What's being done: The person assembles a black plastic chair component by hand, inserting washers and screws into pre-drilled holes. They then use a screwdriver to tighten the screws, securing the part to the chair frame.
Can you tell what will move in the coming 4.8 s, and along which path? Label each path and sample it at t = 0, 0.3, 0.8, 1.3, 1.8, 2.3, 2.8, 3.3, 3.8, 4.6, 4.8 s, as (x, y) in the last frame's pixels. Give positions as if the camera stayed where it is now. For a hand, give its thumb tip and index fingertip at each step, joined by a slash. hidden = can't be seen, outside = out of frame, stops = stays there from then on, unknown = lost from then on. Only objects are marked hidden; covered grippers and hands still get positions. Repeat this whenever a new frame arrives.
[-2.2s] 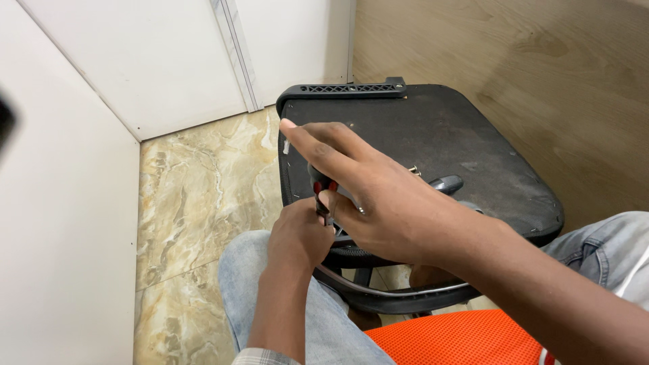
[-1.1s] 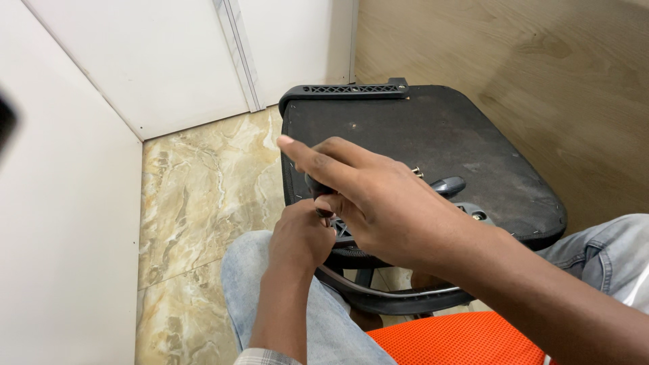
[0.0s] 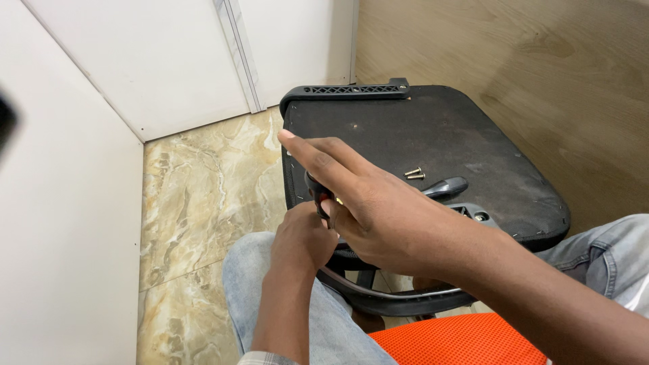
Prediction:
left hand: (331, 228)/(331, 228) (327, 230)/(329, 217) (335, 232)/(331, 224) (332, 228)/(332, 222) (335, 222)/(335, 220) (328, 226)/(333, 224) (353, 238)/(339, 215) (341, 233)/(334, 220) (335, 229)/(329, 221) (338, 231)/(330, 221) (333, 226)/(332, 223)
right hand: (324, 213)/(283, 136) (335, 208)/(288, 149) (330, 208)/(293, 130) (326, 211)/(288, 155) (321, 208)/(283, 133) (322, 222)/(297, 158) (324, 205)/(288, 136) (323, 216)/(283, 161) (321, 215)/(274, 140) (329, 217)/(292, 170) (324, 219)/(291, 155)

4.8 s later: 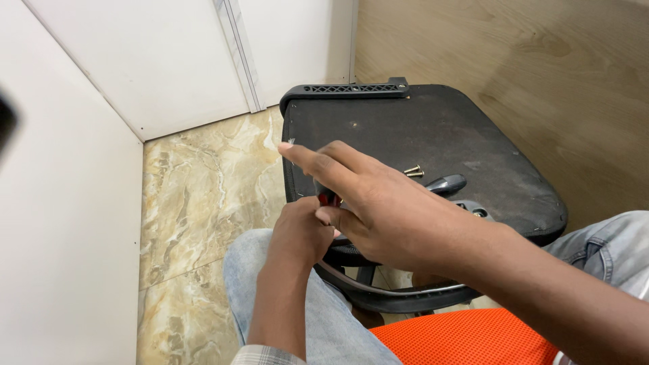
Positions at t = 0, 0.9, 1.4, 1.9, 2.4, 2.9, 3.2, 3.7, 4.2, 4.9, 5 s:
black and red screwdriver: (327, 198) (332, 183) (331, 183) (337, 185) (329, 186) (324, 189) (324, 188) (331, 185) (338, 184) (334, 189) (342, 187)
left hand: (333, 224)/(332, 221) (357, 207)/(350, 182) (347, 203)/(341, 176) (342, 210)/(334, 189) (337, 213)/(341, 191) (334, 200)/(330, 175) (334, 205)/(336, 190) (342, 221)/(334, 186) (320, 252)/(321, 230) (324, 241)/(308, 205) (328, 262)/(309, 215)
right hand: (325, 215)/(291, 151) (323, 197)/(300, 136) (335, 197)/(306, 141) (327, 198)/(302, 159) (324, 205)/(299, 152) (333, 193)/(293, 151) (334, 198)/(286, 149) (320, 194)/(289, 154) (326, 187)/(307, 122) (324, 204)/(325, 172) (340, 197)/(371, 175)

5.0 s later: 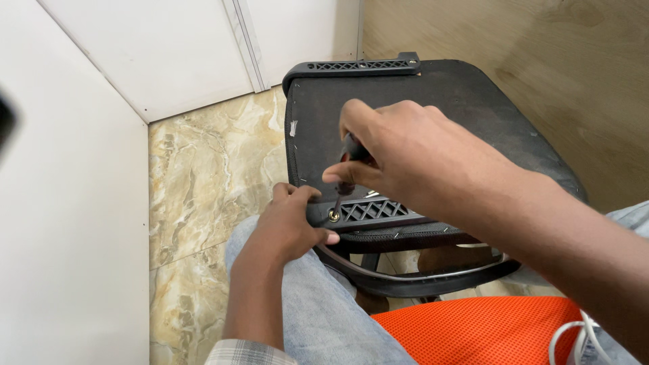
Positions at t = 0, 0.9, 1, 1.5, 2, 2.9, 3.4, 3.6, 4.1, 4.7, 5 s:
black and red screwdriver: (349, 169) (340, 170) (340, 173) (343, 176) (332, 179) (331, 185) (343, 165) (341, 171) (342, 172) (332, 175) (328, 176)
left hand: (333, 246)/(314, 199) (365, 197)/(351, 173) (370, 201)/(355, 191) (349, 226)/(335, 202) (357, 198)/(355, 195) (356, 198)/(352, 188) (360, 200)/(362, 181) (358, 193)/(361, 178) (358, 203)/(359, 170) (351, 188)/(352, 181) (351, 195)/(348, 169)
right hand: (347, 180)/(380, 156) (338, 170)/(378, 153) (331, 190)/(326, 133) (376, 170)/(357, 156) (347, 184)/(338, 165) (371, 211)/(328, 180) (334, 174)/(389, 160) (363, 172)/(342, 156) (366, 190)/(370, 161) (337, 189)/(323, 165) (346, 183)/(346, 158)

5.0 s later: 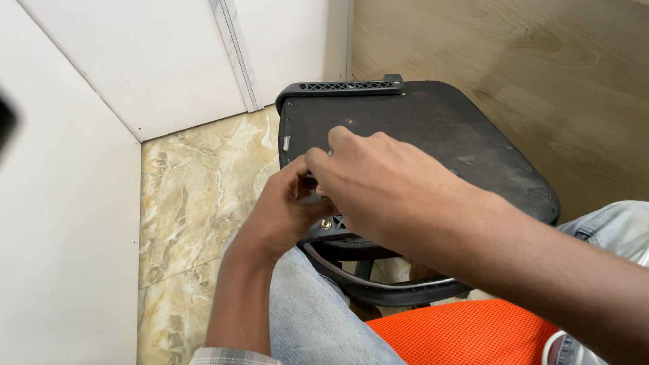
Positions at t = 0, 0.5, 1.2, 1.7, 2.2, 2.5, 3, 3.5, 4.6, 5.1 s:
black and red screwdriver: (320, 187) (326, 188) (327, 189) (328, 190) (332, 179) (338, 183) (326, 184) (319, 177) (321, 189) (325, 188)
left hand: (342, 204)/(339, 179) (341, 219)/(335, 187) (340, 211)/(340, 195) (346, 220)/(339, 191) (339, 208)/(337, 191) (353, 218)/(343, 180) (343, 203)/(341, 187) (336, 208)/(338, 193) (339, 200)/(338, 186) (337, 202)/(336, 178)
right hand: (336, 191)/(337, 169) (333, 198)/(339, 170) (341, 202)/(341, 185) (335, 182)/(334, 166) (326, 201)/(361, 174) (373, 175)/(366, 164) (322, 203)/(342, 175) (313, 179)/(353, 176) (339, 190)/(315, 167) (334, 196)/(346, 158)

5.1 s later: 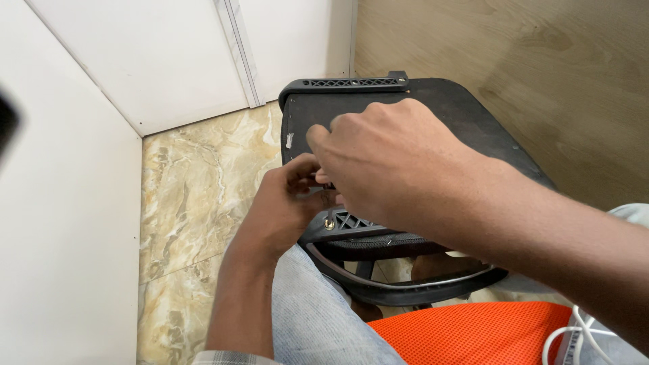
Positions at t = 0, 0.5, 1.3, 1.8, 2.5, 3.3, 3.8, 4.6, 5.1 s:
black and red screwdriver: (330, 185) (330, 179) (331, 171) (325, 169) (329, 171) (325, 168) (325, 167) (318, 173) (318, 171)
left hand: (341, 198)/(340, 175) (355, 209)/(344, 174) (336, 191)/(342, 181) (339, 194)/(343, 179) (345, 206)/(341, 186) (341, 181)/(343, 171) (330, 185)/(331, 169) (351, 198)/(333, 178) (348, 196)/(335, 177)
right hand: (339, 193)/(351, 154) (340, 206)/(354, 157) (318, 192)/(353, 160) (330, 187)/(366, 166) (330, 186)/(360, 165) (340, 171)/(294, 119) (340, 177)/(316, 121) (326, 199)/(294, 142) (326, 176)/(313, 148)

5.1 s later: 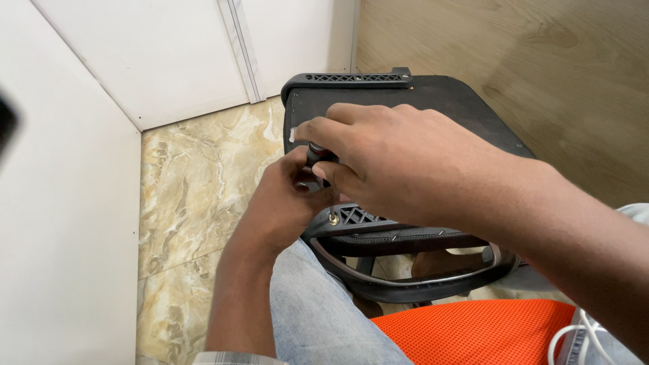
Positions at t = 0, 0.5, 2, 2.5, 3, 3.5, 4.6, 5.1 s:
black and red screwdriver: (320, 167) (327, 171) (334, 180) (334, 177) (340, 175) (354, 168) (334, 174) (331, 171)
left hand: (350, 193)/(338, 174) (343, 193)/(339, 173) (347, 212)/(341, 206) (343, 207)/(329, 212) (348, 195)/(351, 176) (309, 161)/(308, 133) (344, 193)/(343, 173) (343, 194)/(341, 174)
right hand: (330, 173)/(317, 144) (331, 186)/(309, 159) (316, 179)/(315, 120) (321, 191)/(312, 116) (327, 190)/(306, 121) (364, 129)/(335, 125) (343, 177)/(304, 140) (340, 173)/(321, 137)

